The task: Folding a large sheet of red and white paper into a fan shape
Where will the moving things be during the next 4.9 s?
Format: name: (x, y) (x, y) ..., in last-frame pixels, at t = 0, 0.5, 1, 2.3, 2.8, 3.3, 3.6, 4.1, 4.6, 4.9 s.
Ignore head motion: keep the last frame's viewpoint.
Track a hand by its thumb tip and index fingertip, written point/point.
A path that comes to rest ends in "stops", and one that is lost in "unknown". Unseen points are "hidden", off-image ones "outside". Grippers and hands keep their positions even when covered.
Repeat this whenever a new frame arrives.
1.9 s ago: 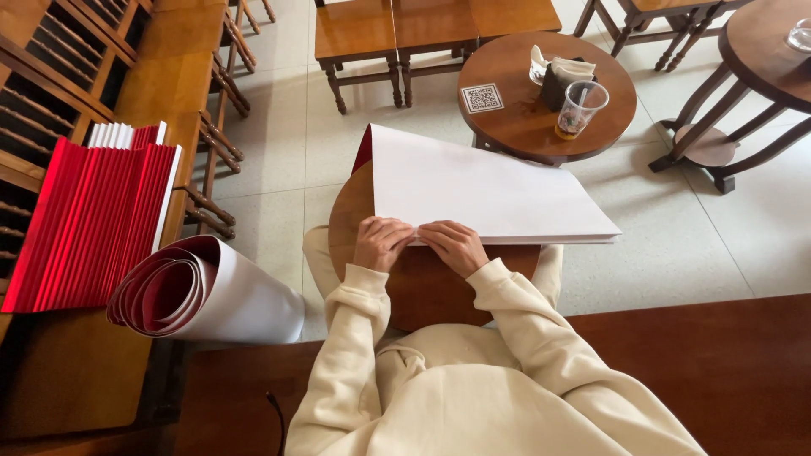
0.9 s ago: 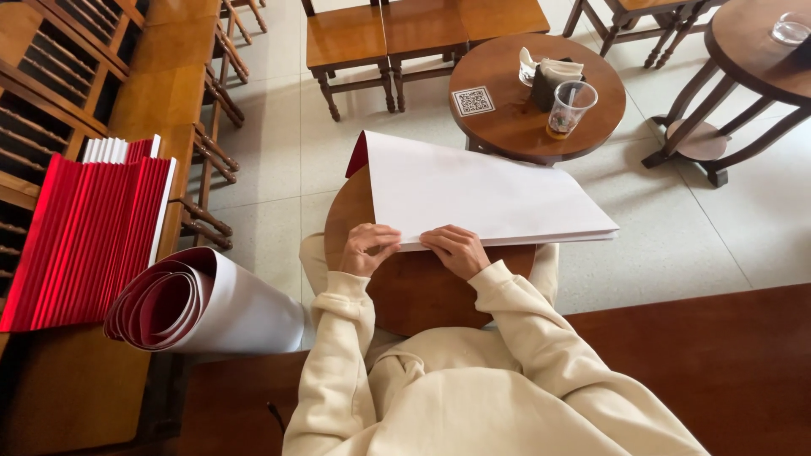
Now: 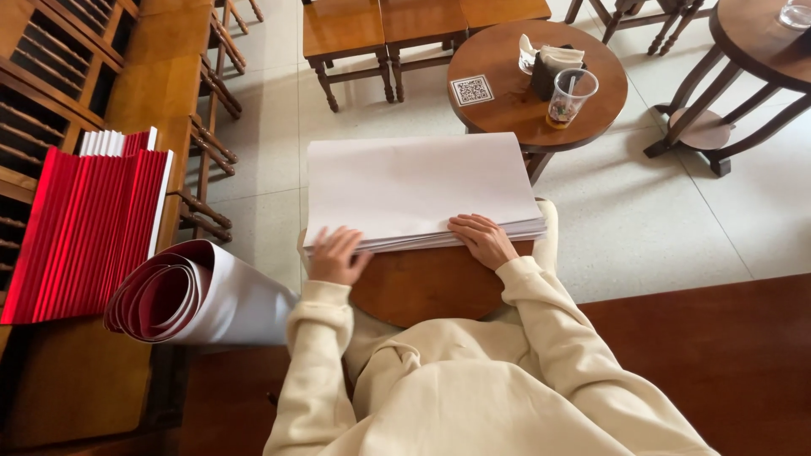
large red and white paper sheet: (421, 193) (433, 190) (431, 192) (428, 200) (428, 197) (429, 198) (429, 200) (389, 213) stops
left hand: (371, 250)/(364, 235) (408, 243)/(407, 225) (412, 252)/(410, 245) (412, 257)/(405, 258) (340, 268)/(333, 269) (324, 244)/(323, 242) (410, 243)/(396, 222) (382, 254)/(365, 233) stops
right hand: (453, 233)/(448, 226) (458, 248)/(457, 233) (451, 247)/(459, 244) (440, 249)/(453, 245) (439, 248)/(453, 244) (439, 248)/(452, 245) (440, 250)/(450, 243) (384, 269)/(393, 263) (449, 250)/(459, 246) (496, 233)/(503, 231)

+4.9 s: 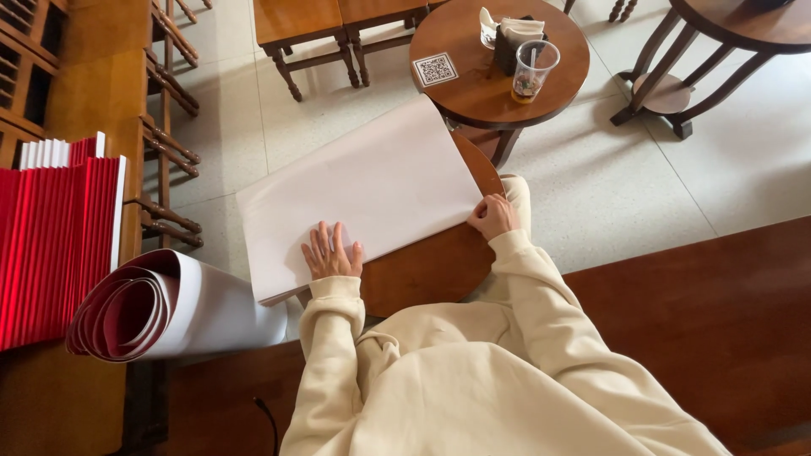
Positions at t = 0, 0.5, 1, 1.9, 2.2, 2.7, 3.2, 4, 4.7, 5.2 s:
large red and white paper sheet: (362, 199) (362, 199) (363, 198) (378, 195) (376, 195) (377, 196) (370, 201) (367, 195) (372, 196) (382, 194)
left hand: (358, 246)/(338, 225) (361, 245)/(342, 224) (373, 245)/(352, 223) (394, 255)/(384, 246) (393, 248)/(383, 247) (394, 238)/(379, 239) (392, 253)/(373, 256) (404, 232)/(397, 204) (404, 232)/(393, 205) (381, 233)/(372, 225)
right hand: (470, 215)/(477, 212) (517, 196)/(521, 194) (432, 225)/(420, 214) (423, 252)/(426, 238) (423, 244)/(426, 238) (420, 235)/(429, 229) (412, 248)/(422, 245) (412, 245)/(398, 217) (431, 240)/(424, 206) (458, 226)/(457, 196)

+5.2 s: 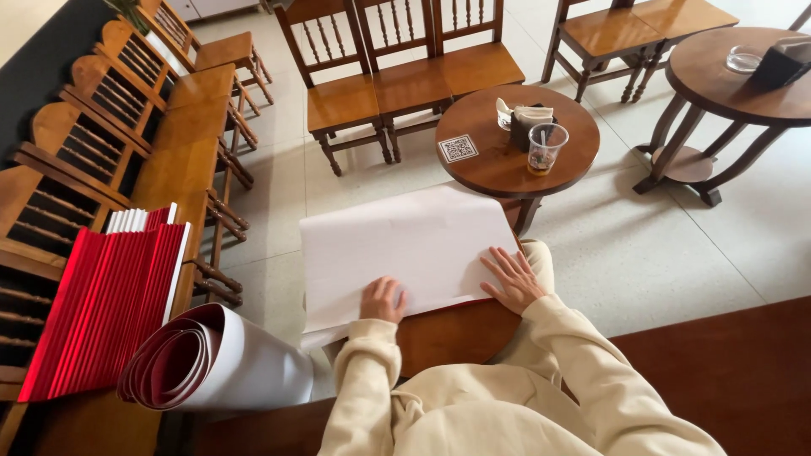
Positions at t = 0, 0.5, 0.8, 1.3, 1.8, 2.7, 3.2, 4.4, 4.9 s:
large red and white paper sheet: (409, 256) (441, 253) (444, 254) (445, 250) (413, 256) (406, 184) (341, 174) (395, 227) (394, 224)
left hand: (408, 292)/(400, 284) (439, 293)/(422, 301) (433, 295)/(425, 287) (404, 296)/(397, 293) (400, 333)/(382, 326) (435, 314)/(412, 326) (423, 279)/(411, 297) (405, 299)/(387, 279) (406, 293)/(388, 276)
right hand: (481, 286)/(479, 258) (459, 284)/(444, 267) (437, 288)/(431, 267) (437, 287)/(432, 267) (433, 290)/(430, 287) (440, 176)/(443, 155) (405, 232)/(386, 226) (374, 269)/(391, 287) (456, 245)/(458, 239)

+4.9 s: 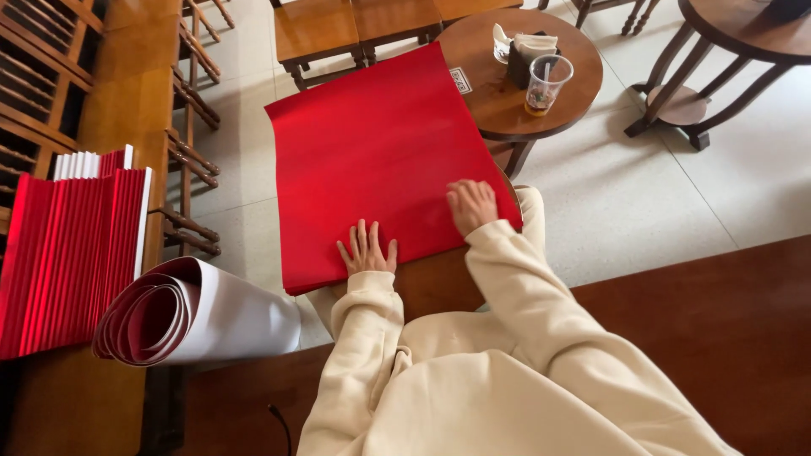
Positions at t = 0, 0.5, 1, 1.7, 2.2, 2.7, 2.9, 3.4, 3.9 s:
large red and white paper sheet: (380, 168) (381, 172) (388, 174) (403, 161) (409, 168) (408, 158) stops
left hand: (394, 242)/(375, 224) (394, 243)/(374, 224) (394, 244)/(376, 224) (403, 242)/(386, 275) (444, 226)/(438, 216) (352, 227)/(346, 227) (357, 223)/(346, 213) (426, 205)/(441, 195) (341, 217)/(348, 220)
right hand: (448, 191)/(450, 184) (442, 195)/(449, 173) (390, 234)/(387, 213) (435, 230)/(434, 210) (441, 241)/(436, 214) (437, 232)/(433, 210) (436, 232)/(434, 208) (438, 233)/(432, 209) (431, 232)/(428, 209)

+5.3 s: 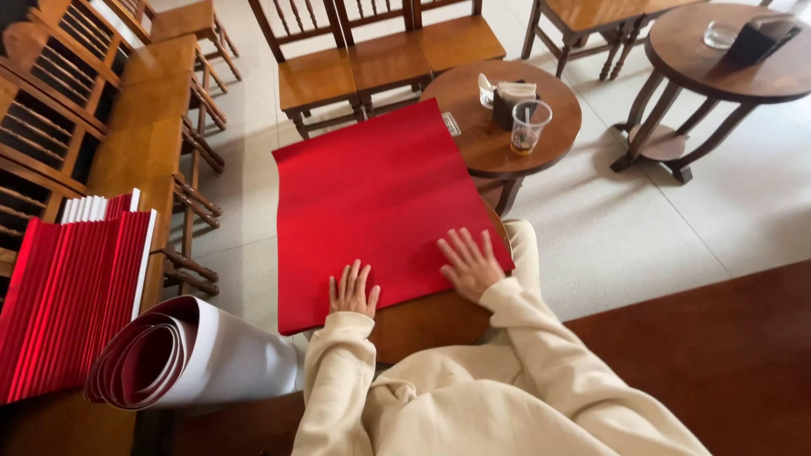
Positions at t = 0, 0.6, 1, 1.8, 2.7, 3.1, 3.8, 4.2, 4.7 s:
large red and white paper sheet: (380, 215) (382, 215) (376, 213) (380, 214) (365, 223) (367, 221) (366, 219) (370, 224) (364, 201)
left hand: (377, 287)/(367, 266) (379, 286)/(370, 265) (382, 289)/(373, 272) (412, 286)/(403, 286) (412, 294)/(396, 294) (411, 290)/(397, 264) (412, 292)/(406, 273) (415, 290)/(407, 290) (408, 260)/(404, 253)
right hand: (440, 269)/(437, 240) (455, 271)/(452, 240) (448, 286)/(447, 264) (433, 283)/(438, 278) (436, 285)/(447, 279) (435, 283)/(432, 263) (434, 285)/(437, 276) (434, 283)/(436, 280) (431, 256)/(431, 250)

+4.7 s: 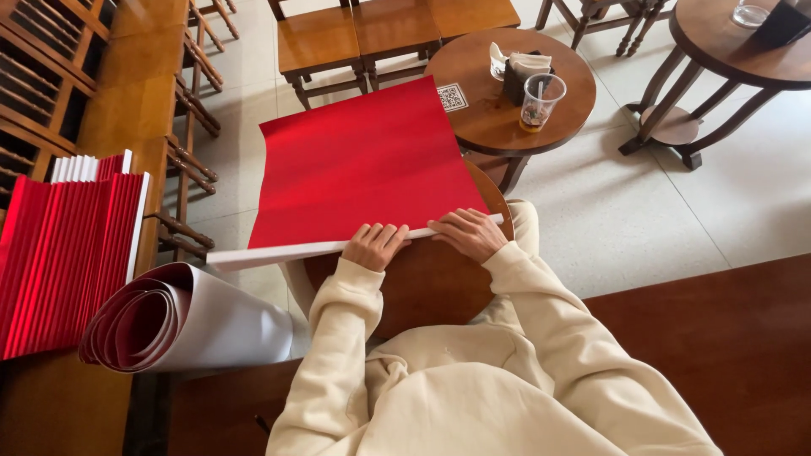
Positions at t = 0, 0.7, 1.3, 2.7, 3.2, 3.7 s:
large red and white paper sheet: (365, 175) (355, 186) (344, 197) (333, 196) (332, 198) (340, 206)
right hand: (432, 235)/(433, 229) (426, 233)/(429, 232) (409, 248)/(412, 246) (416, 242)/(415, 239) stops

